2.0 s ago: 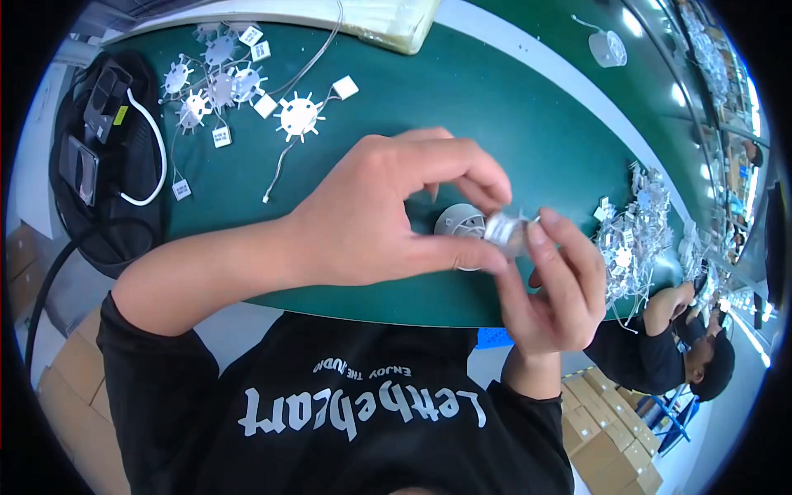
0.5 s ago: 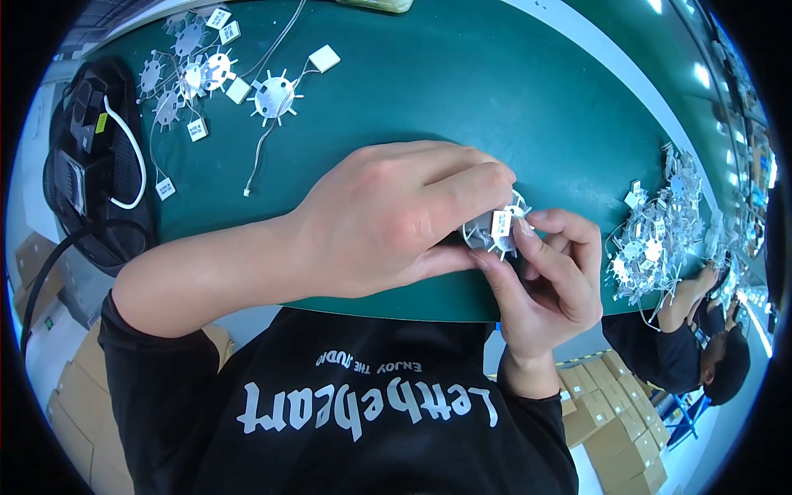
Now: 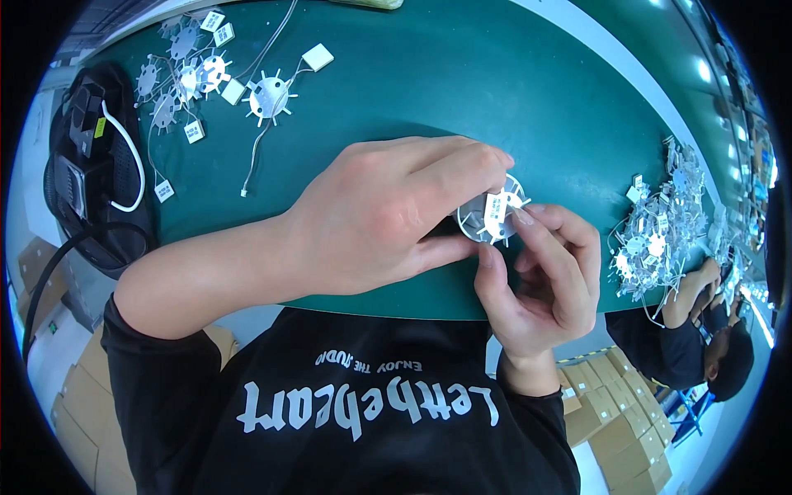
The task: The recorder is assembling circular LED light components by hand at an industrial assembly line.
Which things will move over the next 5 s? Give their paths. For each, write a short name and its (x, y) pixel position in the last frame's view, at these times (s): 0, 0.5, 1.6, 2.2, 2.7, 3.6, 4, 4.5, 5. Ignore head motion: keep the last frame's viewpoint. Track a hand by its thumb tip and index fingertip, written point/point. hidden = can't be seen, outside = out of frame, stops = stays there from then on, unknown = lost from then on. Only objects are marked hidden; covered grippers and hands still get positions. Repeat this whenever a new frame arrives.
white round lamp housing: (490, 210) (492, 209) (515, 227) (527, 191) hidden hidden hidden hidden hidden
star-shaped LED board with wire: (496, 212) (496, 206) (516, 225) (527, 213) hidden hidden hidden hidden hidden
white round lamp housing: hidden hidden hidden hidden outside outside (491, 198) (466, 217) (481, 231)
left hand: (467, 238)/(483, 192) (471, 236)/(494, 182) (494, 259)/(514, 206) (502, 259)/(519, 162) (479, 277)/(499, 238) (480, 215)/(510, 161) (482, 222)/(538, 146) (445, 239)/(499, 199) (453, 255)/(508, 220)
right hand: (480, 243)/(511, 208) (478, 246)/(497, 218) (512, 246)/(528, 149) (525, 244)/(558, 147) unknown

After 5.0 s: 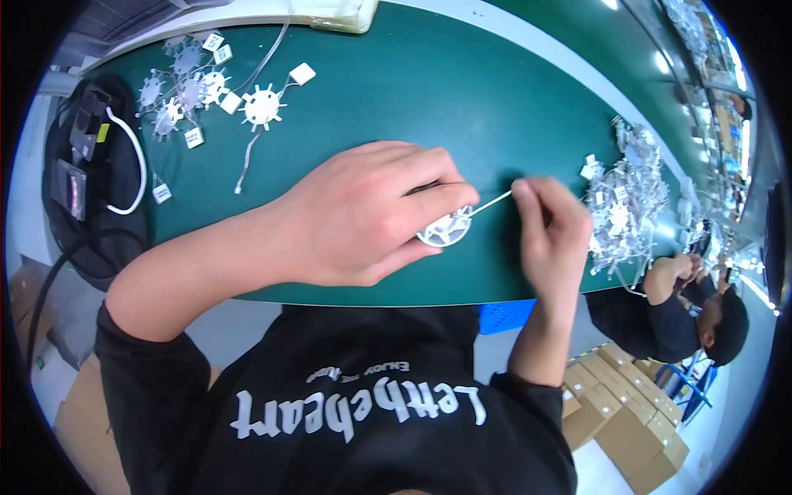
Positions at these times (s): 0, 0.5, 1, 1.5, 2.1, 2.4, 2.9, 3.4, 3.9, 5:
white round lamp housing: (444, 220) (432, 217) (430, 216) (430, 216) (432, 217) (433, 217) (436, 215) (429, 213) stops
star-shaped LED board with wire: hidden hidden hidden hidden hidden hidden hidden (547, 158) (462, 158) (506, 201)
right hand: (520, 189)/(520, 191) (606, 197)/(610, 173) (620, 208)/(630, 190) (626, 215)/(633, 205) (613, 221)/(629, 214) (610, 215)/(626, 206) (609, 214)/(627, 200) (555, 171)/(578, 148) (503, 139)/(497, 104) (485, 246)/(498, 216)

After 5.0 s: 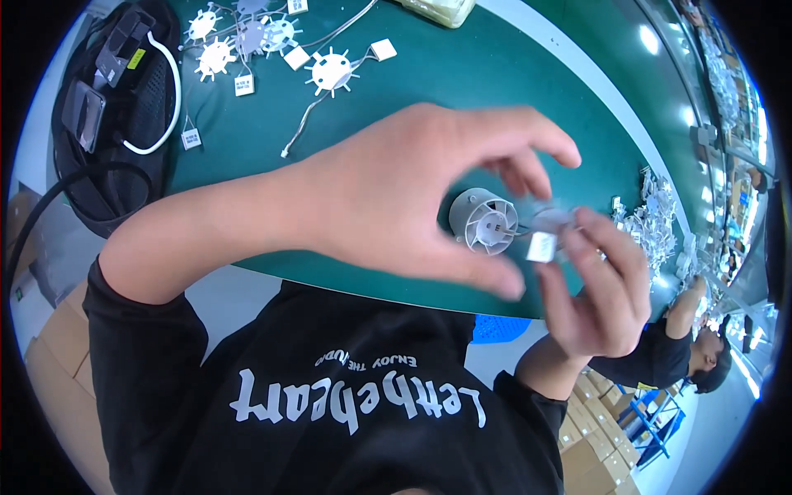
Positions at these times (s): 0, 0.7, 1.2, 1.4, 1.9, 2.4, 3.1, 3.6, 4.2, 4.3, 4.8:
white round lamp housing: (484, 222) (492, 224) (494, 224) (503, 215) (592, 47) outside hidden hidden hidden hidden hidden
star-shaped LED board with wire: (552, 228) (494, 230) (491, 228) (492, 223) (583, 57) hidden hidden hidden hidden hidden hidden
white round lamp housing: hidden hidden hidden hidden hidden hidden (498, 196) (484, 217) (467, 230) (466, 229) (475, 229)
left hand: (502, 268)/(559, 174) (467, 245)/(501, 200) (470, 246)/(492, 210) (470, 241)/(498, 203) (491, 210)/(521, 126) (471, 216)/(502, 171) (478, 226)/(512, 167) (468, 244)/(509, 190) (435, 234)/(501, 209) (430, 234)/(497, 210) (437, 236)/(502, 210)
right hand: (520, 264)/(546, 241) (494, 255)/(510, 222) (497, 259)/(504, 238) (505, 244)/(511, 223) (606, 71)/(601, 42) outside (455, 222)/(494, 138) (466, 245)/(531, 174) (505, 234)/(513, 223) (507, 245)/(516, 230) (628, 247)/(634, 239)

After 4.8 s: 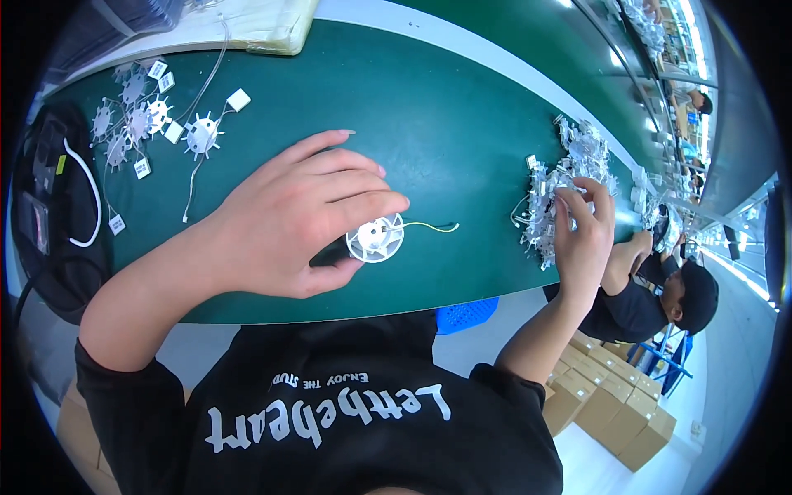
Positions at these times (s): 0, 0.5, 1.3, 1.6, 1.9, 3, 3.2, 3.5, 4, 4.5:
white round lamp housing: (374, 234) (370, 233) (370, 233) (379, 230) (378, 233) (381, 229) (407, 214) (386, 112) outside hidden
star-shaped LED board with wire: hidden (583, 180) (414, 197) (394, 229) (390, 233) (385, 233) (415, 215) (399, 138) hidden hidden
left hand: (343, 250)/(396, 208) (366, 267)/(405, 200) (392, 233)/(388, 166) (388, 253)/(398, 192) (386, 254)/(375, 208) (378, 258)/(381, 218) (400, 251)/(413, 197) (390, 178)/(393, 127) (380, 208)/(397, 166) (387, 215)/(399, 195)
right hand: (564, 202)/(567, 192) (585, 198)/(595, 186) (413, 217)/(429, 184) (396, 254)/(407, 216) (391, 256)/(403, 212) (420, 236)/(419, 204) (419, 238)/(405, 173) (414, 140)/(395, 89) outside (379, 2)/outside

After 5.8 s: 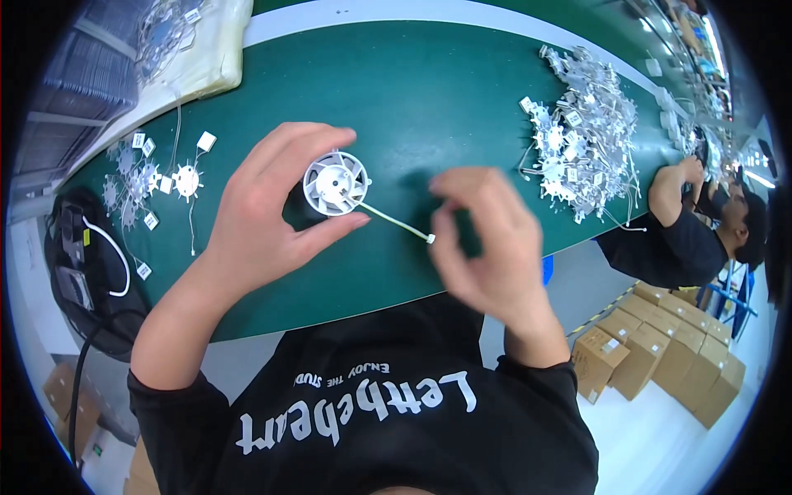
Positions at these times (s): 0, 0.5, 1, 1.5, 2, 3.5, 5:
white round lamp housing: (335, 183) (339, 188) (342, 187) (330, 196) (330, 196) (334, 196) (341, 198)
star-shaped LED board with wire: hidden hidden (571, 181) (498, 147) (342, 168) (368, 194) (376, 201)
left hand: (355, 219)/(357, 155) (352, 213)/(364, 154) (354, 211)/(364, 151) (355, 237)/(343, 135) (308, 177)/(330, 141) (364, 223)/(365, 141) (372, 231)/(362, 182)
right hand: (431, 219)/(433, 209) (545, 185)/(548, 162) (553, 183)/(568, 153) (487, 168)/(547, 111) (386, 206)/(378, 149) (377, 229)/(375, 188) (423, 209)/(410, 194)

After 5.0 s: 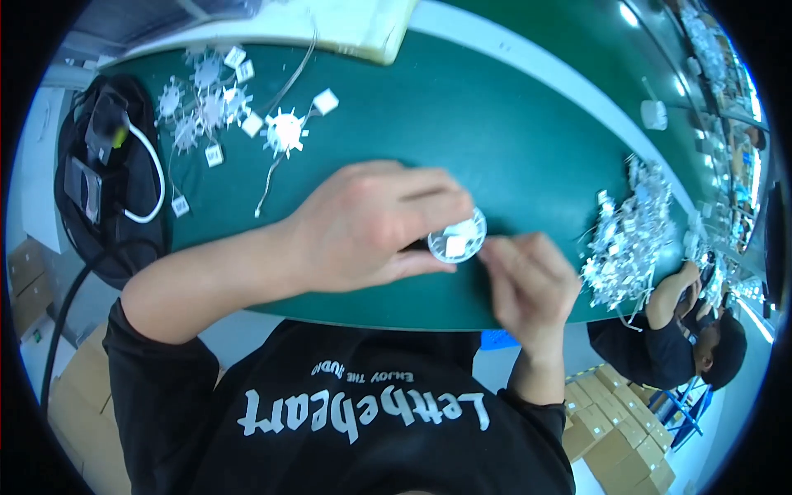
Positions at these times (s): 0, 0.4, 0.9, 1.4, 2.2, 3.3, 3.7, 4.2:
white round lamp housing: (455, 234) (460, 247) (498, 193) outside outside hidden hidden hidden
star-shaped LED board with wire: (457, 235) (448, 248) (436, 175) hidden hidden hidden hidden hidden
white round lamp housing: (653, 115) (653, 115) (653, 115) (653, 115) (653, 115) (455, 230) (460, 232) (444, 235)
left hand: (443, 261)/(459, 218) (436, 274)/(451, 232) (401, 227)/(423, 169) (401, 220)/(423, 166) (435, 233)/(451, 196) (442, 263)/(487, 206) (446, 264)/(481, 214) (426, 257)/(469, 233)
right hand: (488, 257)/(489, 243) (472, 276)/(469, 258) (459, 164)/(448, 114) outside outside/(594, 12) (488, 260)/(496, 256) (475, 252)/(479, 252) (539, 228)/(546, 218)

